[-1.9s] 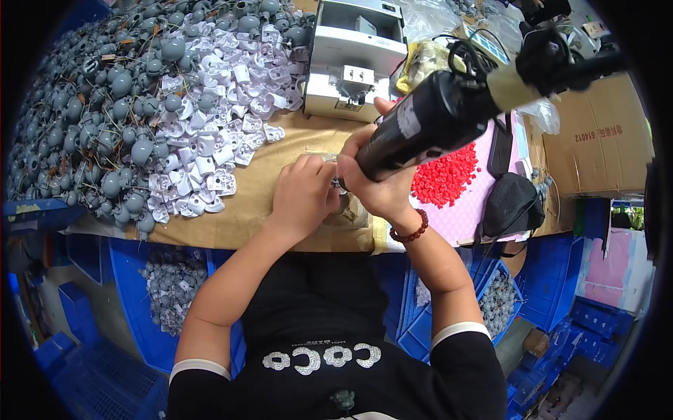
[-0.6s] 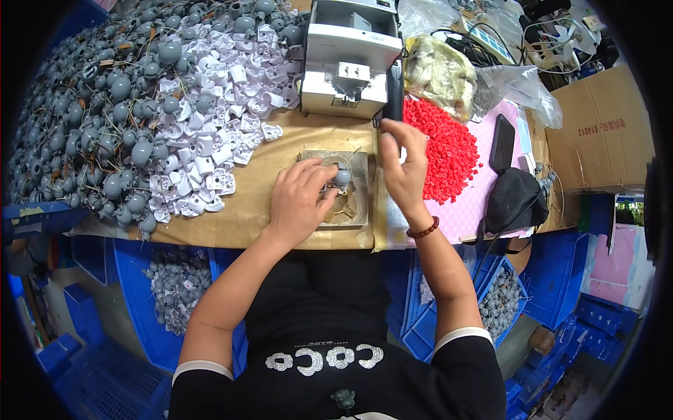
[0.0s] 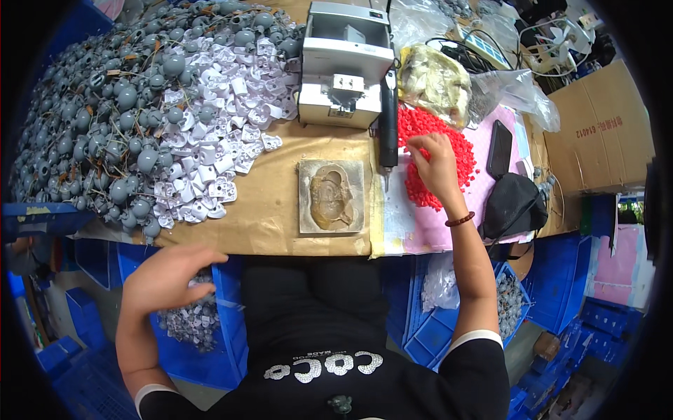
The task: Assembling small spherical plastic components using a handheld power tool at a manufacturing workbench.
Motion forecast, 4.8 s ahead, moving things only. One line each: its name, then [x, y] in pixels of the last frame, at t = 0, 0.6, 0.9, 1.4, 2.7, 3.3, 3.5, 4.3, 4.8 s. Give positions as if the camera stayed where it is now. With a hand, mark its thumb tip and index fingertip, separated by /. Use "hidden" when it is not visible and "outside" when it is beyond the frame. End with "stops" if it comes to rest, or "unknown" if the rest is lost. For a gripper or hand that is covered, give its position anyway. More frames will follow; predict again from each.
grey plastic balls on cord: hidden hidden hidden hidden [265, 168] [235, 203] [222, 226] [272, 206] [303, 237]
white plastic housing: hidden [280, 147] [331, 194] [327, 189] stops
small red plastic piece: hidden hidden hidden hidden [416, 141] [333, 187] [332, 188] [326, 190] hidden
left hand: [206, 286]/[217, 265] [278, 156]/[275, 143] [330, 204]/[331, 187] [279, 50]/[291, 37] [273, 178]/[264, 151] [260, 209]/[225, 178] [250, 243]/[209, 196] [289, 204]/[279, 193] [314, 239]/[308, 226]
right hand: [411, 150]/[409, 142] [401, 160]/[397, 150] [400, 157]/[397, 149] [398, 156]/[395, 148] [416, 144]/[418, 140] [340, 187]/[344, 182] [329, 199]/[331, 192] [347, 198]/[340, 193] [343, 203]/[330, 192]

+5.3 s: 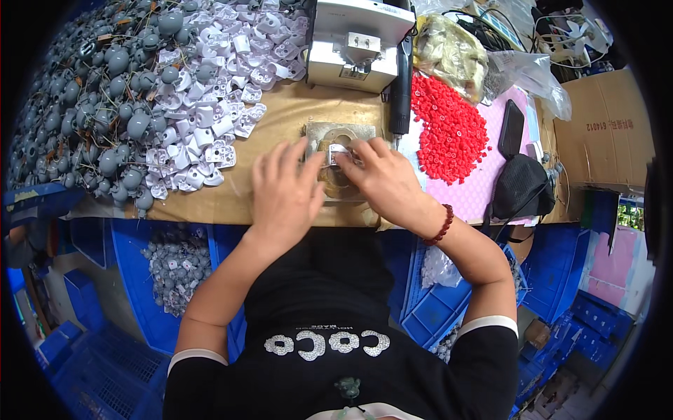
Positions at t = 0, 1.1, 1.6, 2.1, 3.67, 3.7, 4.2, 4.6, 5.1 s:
black electric screwdriver: [401, 89] [401, 89] [401, 89] [422, 69] [440, 75] [440, 75] [433, 80] [435, 102] [436, 63]
grey plastic balls on cord: [319, 181] [347, 145] [346, 141] [345, 147] [340, 152] [339, 152] [338, 153] [337, 156] [343, 144]
left hand: [321, 190]/[321, 158] [339, 180]/[334, 166] [339, 162]/[340, 139] [340, 161]/[342, 140] [339, 163]/[340, 139] [339, 163]/[339, 140] [339, 164]/[339, 142] [340, 163]/[339, 142] [338, 162]/[335, 138]
right hand: [359, 178]/[346, 158] [341, 149]/[355, 135] [355, 136]/[367, 109] [414, 86]/[446, 58] [343, 114]/[366, 93] [343, 114]/[369, 87] [339, 122]/[368, 65] [341, 139]/[366, 76] [390, 81]/[413, 53]

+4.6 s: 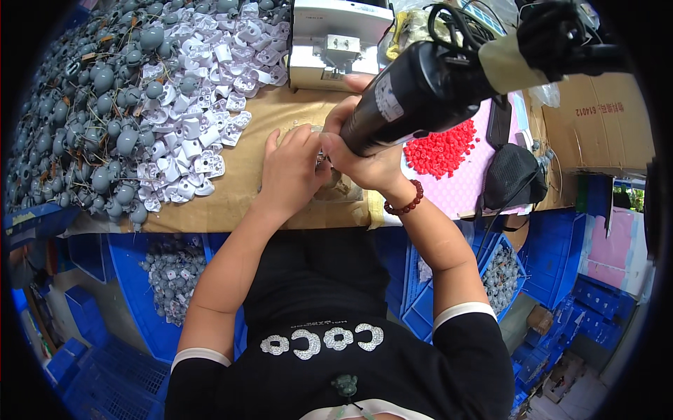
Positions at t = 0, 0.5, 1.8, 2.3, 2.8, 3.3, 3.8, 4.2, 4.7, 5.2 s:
black electric screwdriver: [412, 99] [413, 59] [384, 85] stops
grey plastic balls on cord: hidden hidden hidden hidden hidden hidden outside [309, 204] [293, 174] [292, 173]
white plastic housing: hidden hidden hidden [284, 79] [326, 160] stops
small red plastic piece: hidden hidden hidden hidden [339, 156] [331, 156] [323, 157] stops
left hand: [325, 164]/[322, 144] [323, 163]/[318, 140] [198, 210]/[203, 183] [277, 92]/[278, 81] [325, 173]/[324, 149] [239, 1]/outside outside [316, 163]/[329, 176] [304, 189]/[309, 177] [319, 203]/[319, 179]
right hand: [321, 142]/[341, 78] [367, 80]/[389, 50] [410, 123]/[403, 117] [411, 119]/[408, 112] [345, 161]/[348, 153] [330, 169]/[328, 162] [374, 117]/[372, 101] [349, 159]/[337, 135] [338, 170]/[324, 159] [344, 180]/[328, 164]

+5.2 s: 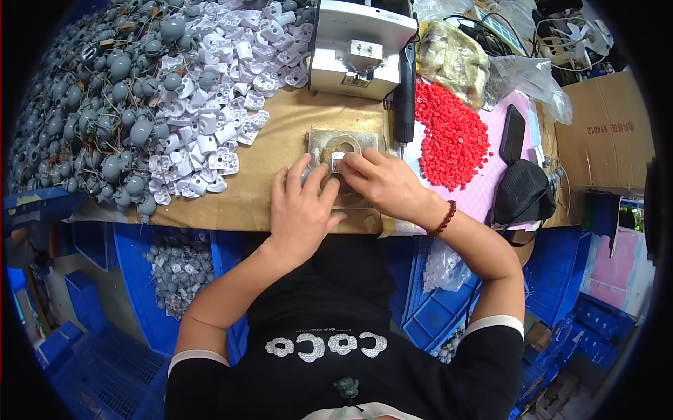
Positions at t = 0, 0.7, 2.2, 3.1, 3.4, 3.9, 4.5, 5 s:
black electric screwdriver: [405, 97] [405, 97] [405, 97] [405, 97] [405, 97] [403, 89] outside [425, 71]
grey plastic balls on cord: [307, 176] [313, 171] [397, 168] [347, 151] [347, 148] [348, 150] [346, 158] [346, 155]
left hand: [333, 208]/[334, 184] [326, 177]/[327, 170] [329, 189]/[343, 166] [330, 184]/[337, 168] [337, 175]/[342, 157] [341, 170]/[347, 147] stops
right hand: [359, 187]/[344, 169] [354, 164]/[346, 155] [389, 174]/[389, 157] [346, 159]/[356, 150] [345, 159]/[357, 143] [393, 99]/[420, 69] [365, 4]/[373, 1] [348, 100]/[370, 57]

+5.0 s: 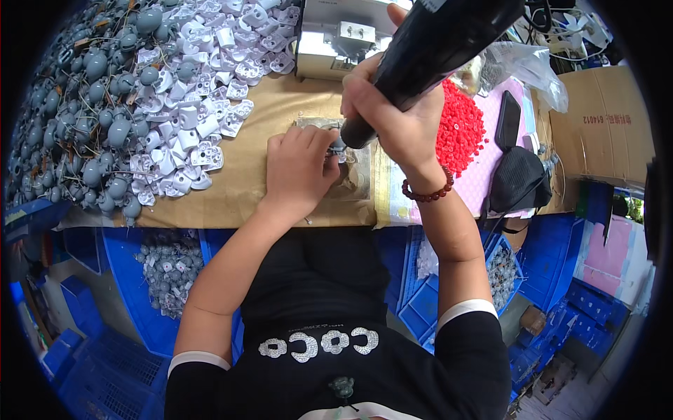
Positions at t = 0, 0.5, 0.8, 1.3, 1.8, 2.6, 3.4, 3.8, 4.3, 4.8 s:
black electric screwdriver: [426, 55] [420, 70] [423, 74] [432, 61] [396, 80] stops
grey plastic balls on cord: hidden hidden hidden hidden hidden hidden hidden hidden outside [293, 145]
white plastic housing: hidden hidden hidden hidden hidden [229, 125] [328, 152] stops
left hand: [332, 160]/[334, 137] [332, 161]/[332, 141] [333, 162]/[329, 142] [331, 161]/[328, 137] [332, 165]/[334, 143] [230, 143]/[229, 123] [324, 150]/[325, 123] [285, 7]/outside outside [293, 167]/[297, 137]
right hand: [341, 86]/[365, 39] [325, 119]/[352, 74] [332, 125]/[358, 59] [365, 92]/[380, 66] [356, 128]/[364, 112] [417, 124]/[412, 119] [340, 165]/[339, 157] [339, 166]/[337, 157] [350, 52]/[324, 48] [297, 67]/[282, 68]

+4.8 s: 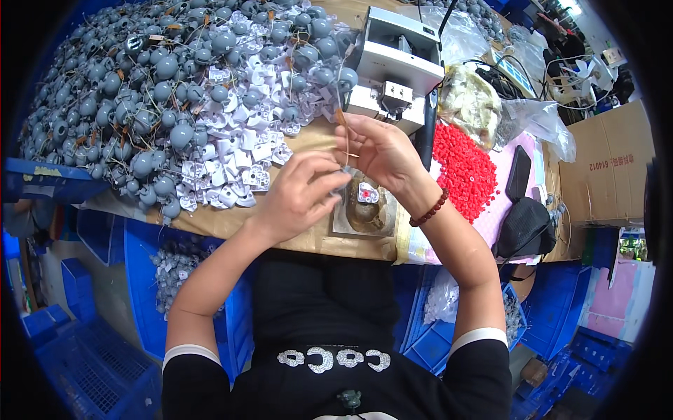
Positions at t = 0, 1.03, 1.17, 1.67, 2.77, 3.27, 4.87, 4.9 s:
grey plastic balls on cord: [340, 181] [309, 95] [313, 112] [324, 170] [320, 198] [322, 195] [372, 181] [373, 180]
left hand: [336, 199]/[346, 174] [304, 101]/[298, 85] [325, 118]/[320, 105] [352, 194]/[298, 131] [358, 227]/[365, 193] [362, 227]/[367, 195] [366, 202]/[373, 181] [366, 201]/[373, 180]
right hand: [350, 116]/[337, 114] [336, 65]/[332, 60] [315, 70]/[311, 64] [346, 156]/[329, 132] [387, 216]/[375, 197] [410, 212]/[409, 192] [418, 145]/[433, 122] [418, 142]/[438, 118]

